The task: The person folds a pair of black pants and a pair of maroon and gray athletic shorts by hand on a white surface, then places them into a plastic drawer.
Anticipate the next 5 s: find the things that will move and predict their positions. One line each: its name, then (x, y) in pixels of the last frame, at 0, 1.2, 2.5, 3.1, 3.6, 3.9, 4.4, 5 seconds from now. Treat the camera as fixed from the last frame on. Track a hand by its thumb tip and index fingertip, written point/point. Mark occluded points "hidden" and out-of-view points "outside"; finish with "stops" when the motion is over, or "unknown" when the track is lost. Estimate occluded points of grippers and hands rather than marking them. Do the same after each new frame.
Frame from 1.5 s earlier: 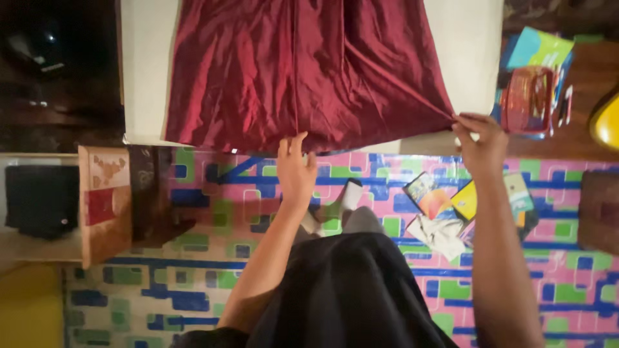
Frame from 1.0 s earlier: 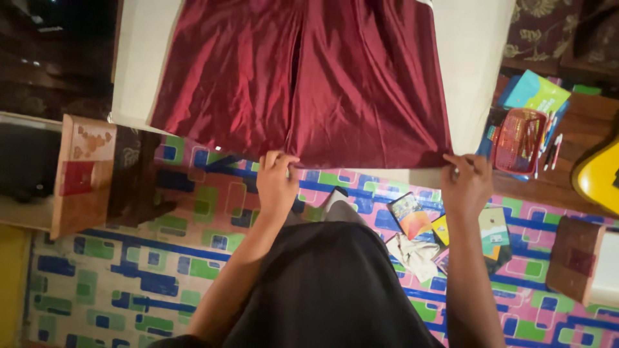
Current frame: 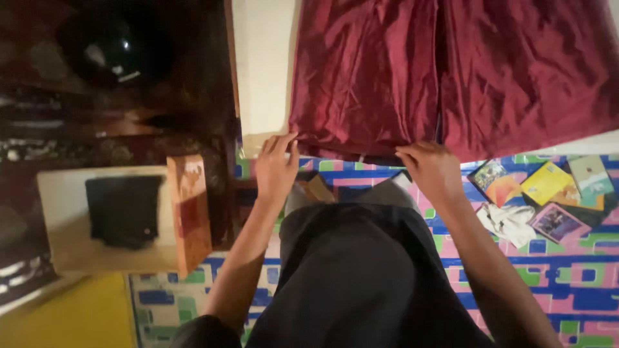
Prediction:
maroon and gray athletic shorts: (440, 58) (447, 32) (442, 1) stops
left hand: (296, 144)/(295, 132) (287, 144)/(285, 134) outside (390, 0)/outside (319, 127)/(303, 99) (299, 148)/(285, 120) (302, 136)/(290, 110) (441, 130)/(437, 100)
right hand: (399, 153)/(401, 148) (432, 165)/(438, 155) outside outside (482, 119)/(506, 92) (490, 127)/(520, 101) (410, 131)/(425, 102) (552, 95)/(588, 62)

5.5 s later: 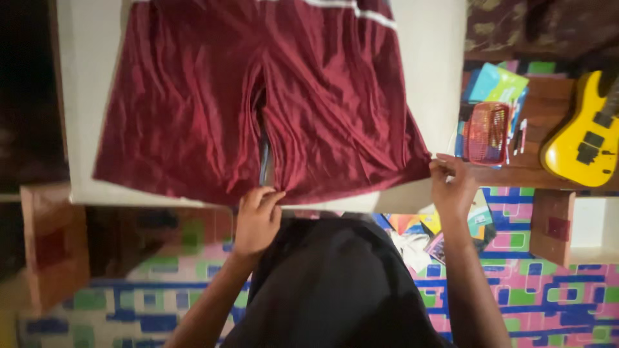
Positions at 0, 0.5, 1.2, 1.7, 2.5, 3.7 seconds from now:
maroon and gray athletic shorts: (266, 68) (268, 59) (267, 59) (273, 55) (270, 65) (277, 48)
left hand: (278, 206)/(281, 193) (284, 203)/(283, 194) (311, 194)/(306, 179) (401, 82)/(416, 79) (268, 3)/outside outside
right hand: (435, 164)/(439, 156) (442, 162)/(443, 158) (423, 125)/(426, 132) (434, 158)/(442, 153) (363, 44)/(367, 47) (128, 156)/(143, 156)

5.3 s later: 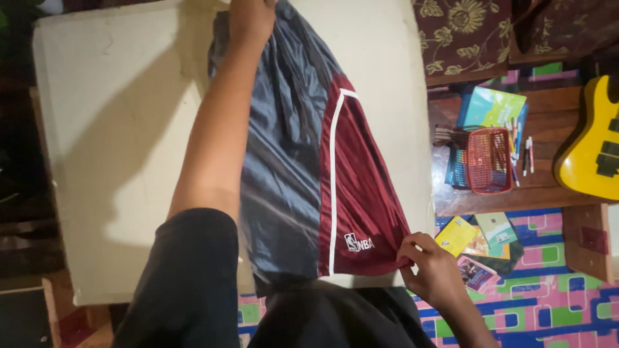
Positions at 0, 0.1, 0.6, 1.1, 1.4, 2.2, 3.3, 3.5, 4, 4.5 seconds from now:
maroon and gray athletic shorts: (305, 155) (309, 154) (309, 152) (309, 152) (309, 152) (304, 218) (286, 203) (278, 151) (288, 146) (293, 216)
left hand: outside outside (300, 37)/(294, 32) (335, 87)/(336, 56) (286, 205)/(260, 183) (253, 291)/(240, 279) (191, 215)/(195, 190) (184, 136)/(182, 123) (232, 207)/(224, 204) (222, 246)/(213, 233)
right hand: (405, 266)/(402, 259) (409, 266)/(406, 258) (393, 222)/(392, 206) (354, 146)/(366, 116) (388, 220)/(392, 196) (380, 275)/(384, 274) (405, 196)/(407, 171) (381, 113)/(391, 100) (356, 193)/(371, 191) (379, 248)/(390, 227)

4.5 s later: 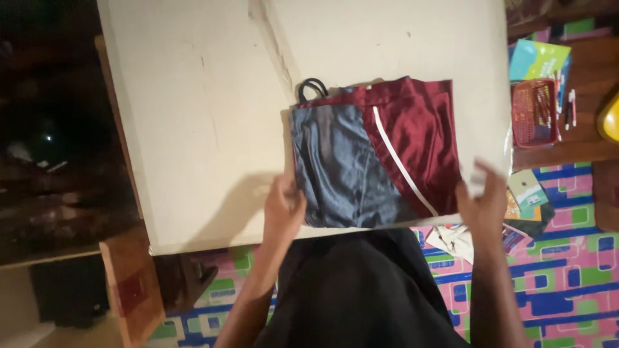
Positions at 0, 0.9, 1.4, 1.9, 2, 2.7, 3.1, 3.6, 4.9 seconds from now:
maroon and gray athletic shorts: (372, 155) (375, 147) (374, 152) (375, 150) (373, 151) (378, 149) (380, 143) stops
left hand: (301, 189)/(291, 176) (297, 95)/(286, 89) (319, 218)/(306, 216) (302, 224)/(295, 219) (304, 222)/(295, 216) (302, 106)/(290, 107) (293, 94)/(287, 97) (365, 125)/(355, 99) (322, 226)/(310, 222)
right hand: (460, 183)/(472, 161) (444, 73)/(451, 66) (445, 205)/(454, 199) (464, 195)/(470, 189) (463, 194)/(471, 185) (437, 83)/(440, 75) (449, 60)/(454, 60) (387, 116)/(396, 86) (464, 199)/(473, 191)

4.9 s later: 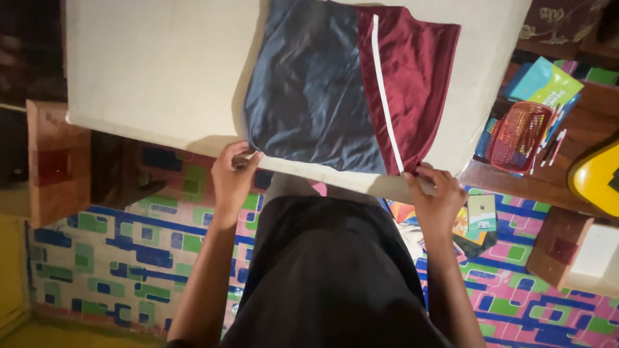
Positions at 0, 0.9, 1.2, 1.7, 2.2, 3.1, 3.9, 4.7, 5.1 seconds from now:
maroon and gray athletic shorts: (350, 87) (353, 92) (353, 92) (353, 92) (353, 92) (351, 107) (352, 101) (350, 63) (351, 59)
left hand: (258, 153)/(248, 146) (296, 128)/(287, 94) (302, 100)/(292, 63) (314, 34)/outside (278, 8)/outside (257, 159)/(259, 152) (256, 131)/(259, 125) (270, 43)/(253, 12) (317, 72)/(316, 38)
right hand: (408, 176)/(421, 171) (370, 143)/(398, 118) (397, 112)/(424, 82) (399, 40)/(434, 8) (465, 33)/(497, 9) (426, 179)/(424, 168) (444, 154)/(442, 148) (454, 22)/(465, 17) (366, 66)/(376, 33)

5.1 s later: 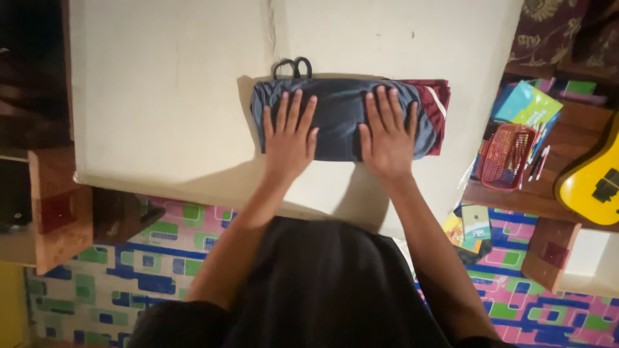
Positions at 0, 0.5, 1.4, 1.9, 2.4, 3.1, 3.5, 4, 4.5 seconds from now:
maroon and gray athletic shorts: (348, 119) (348, 119) (353, 121) (352, 121) (352, 121) (243, 211) (52, 299) outside outside
left hand: (317, 131)/(315, 101) (298, 168)/(286, 158) (294, 156)/(289, 157) (332, 136)/(328, 106) (308, 118)/(300, 90) (210, 241)/(236, 226) (42, 330)/(65, 302) outside outside
right hand: (363, 126)/(371, 97) (411, 167)/(428, 161) (437, 159)/(445, 156) (388, 140)/(406, 111) (395, 114)/(407, 73) (241, 227)/(244, 201) (16, 320)/(23, 289) outside outside

